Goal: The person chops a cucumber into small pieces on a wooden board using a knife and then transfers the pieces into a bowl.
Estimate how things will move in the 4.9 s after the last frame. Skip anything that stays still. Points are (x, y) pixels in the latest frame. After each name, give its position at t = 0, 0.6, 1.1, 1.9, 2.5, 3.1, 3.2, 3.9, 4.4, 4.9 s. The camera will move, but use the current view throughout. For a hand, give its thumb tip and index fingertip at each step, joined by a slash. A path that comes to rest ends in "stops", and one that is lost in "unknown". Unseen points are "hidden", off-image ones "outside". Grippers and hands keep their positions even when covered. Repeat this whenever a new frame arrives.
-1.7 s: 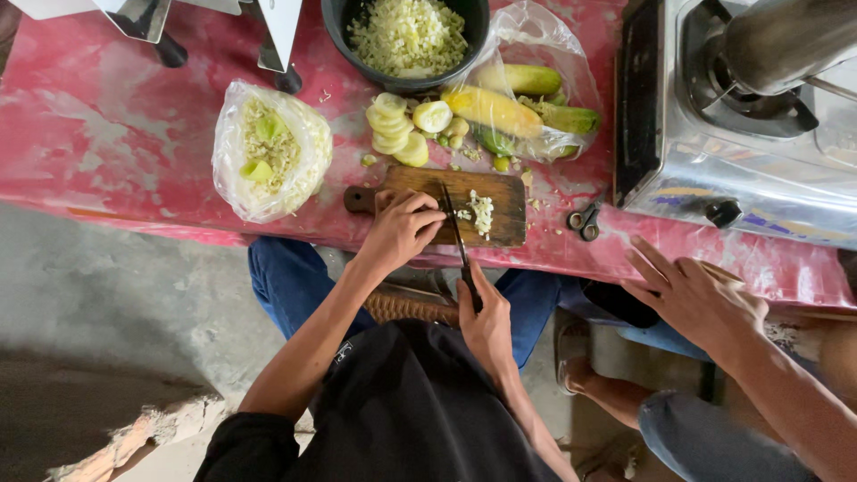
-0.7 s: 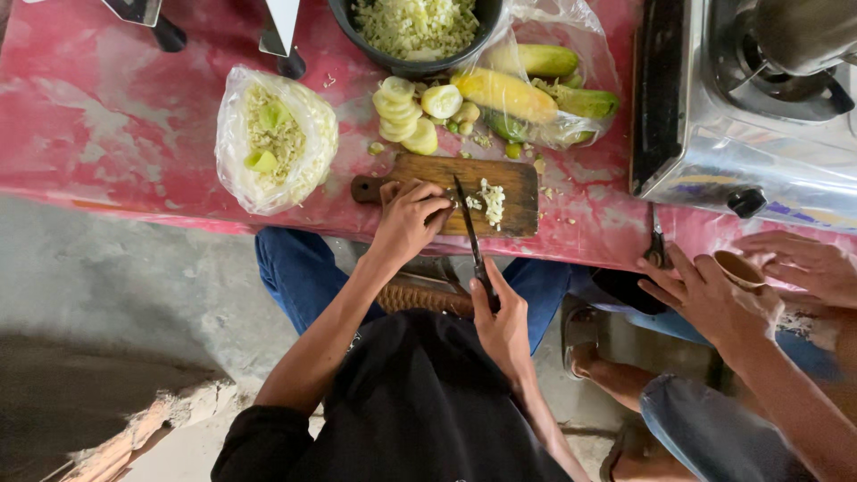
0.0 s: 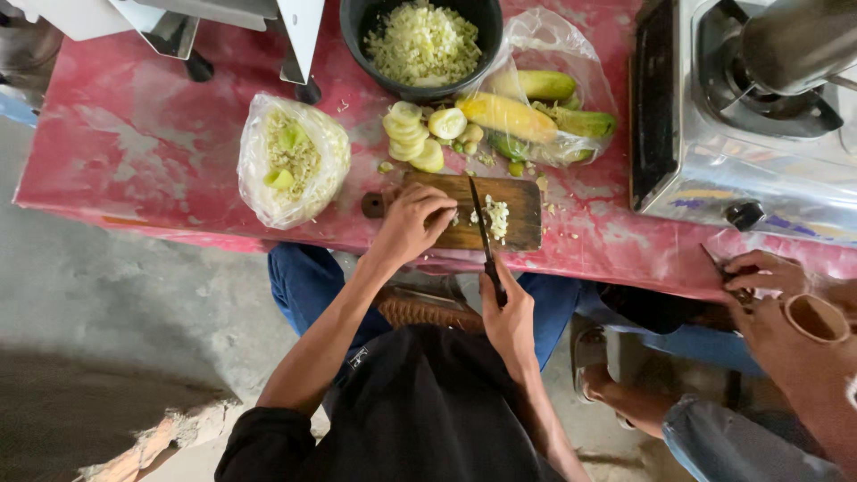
black-handled kitchen knife: (485, 241) (492, 237) (475, 248) (504, 239) (476, 250) (469, 239) stops
cucumber slice: hidden (412, 121) (407, 155) (437, 208) (446, 213) stops
left hand: (451, 213)/(453, 206) (425, 121)/(413, 105) (423, 166)/(410, 148) (435, 226)/(434, 200) (445, 228)/(443, 203) (443, 228)/(442, 208) stops
right hand: (484, 278)/(494, 251) (490, 276)/(499, 250) (481, 285)/(488, 263) (500, 276)/(512, 250) (478, 286)/(487, 260) (468, 270)/(475, 240) (469, 266)/(477, 235) (465, 276)/(475, 248) (474, 278)/(482, 246) (472, 271)/(480, 240)

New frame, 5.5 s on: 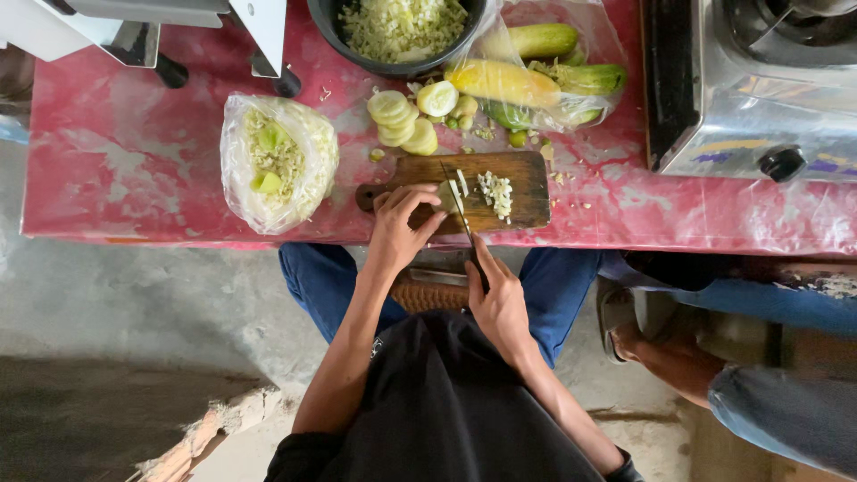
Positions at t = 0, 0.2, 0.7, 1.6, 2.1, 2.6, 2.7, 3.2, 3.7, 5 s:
right hand: (470, 265)/(475, 233) (467, 255)/(472, 223) (485, 266)/(491, 234) (464, 258)/(470, 223) (481, 257)/(485, 222) (469, 263)/(478, 230) (467, 263)/(475, 228) (469, 263)/(476, 229) (482, 257)/(488, 222) (490, 262)/(495, 229)

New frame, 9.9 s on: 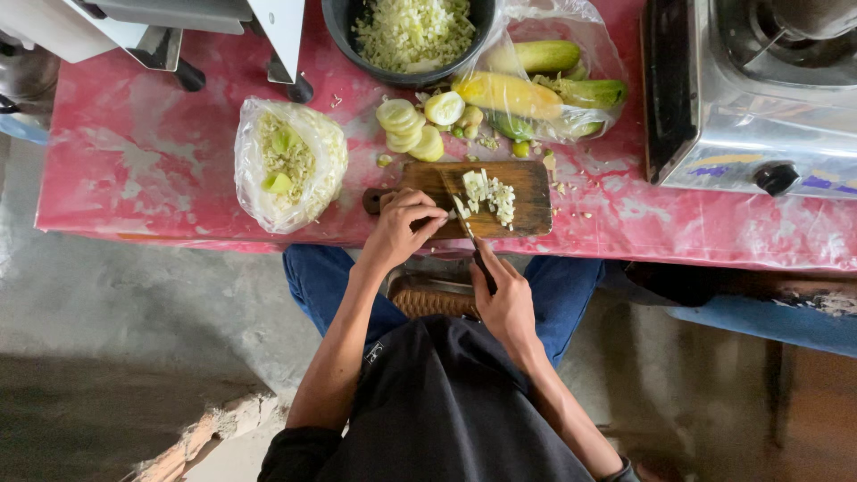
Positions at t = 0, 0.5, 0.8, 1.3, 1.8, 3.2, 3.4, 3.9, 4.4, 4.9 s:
black-handled kitchen knife: (470, 233) (469, 235) (465, 232) (474, 234) (470, 235) (525, 220) (525, 222) (501, 228) (478, 235) (479, 229)
cucumber slice: (453, 214) (451, 214) (451, 213) (451, 213) (450, 213) (464, 205) (476, 186) (455, 195) (447, 198) (447, 199)
left hand: (444, 220)/(443, 215) (441, 222)/(442, 215) (443, 221)/(443, 216) (441, 219)/(441, 214) (443, 220)/(442, 213) (461, 185)/(486, 167) (458, 181)/(491, 170) (448, 201)/(446, 188) (441, 208)/(438, 194) (447, 208)/(444, 188)
right hand: (475, 271)/(482, 238) (473, 268)/(483, 238) (470, 269)/(474, 235) (479, 270)/(487, 244) (476, 270)/(484, 243) (524, 255)/(534, 231) (524, 258)/(532, 233) (500, 267)/(515, 241) (480, 271)/(487, 241) (483, 262)/(492, 236)

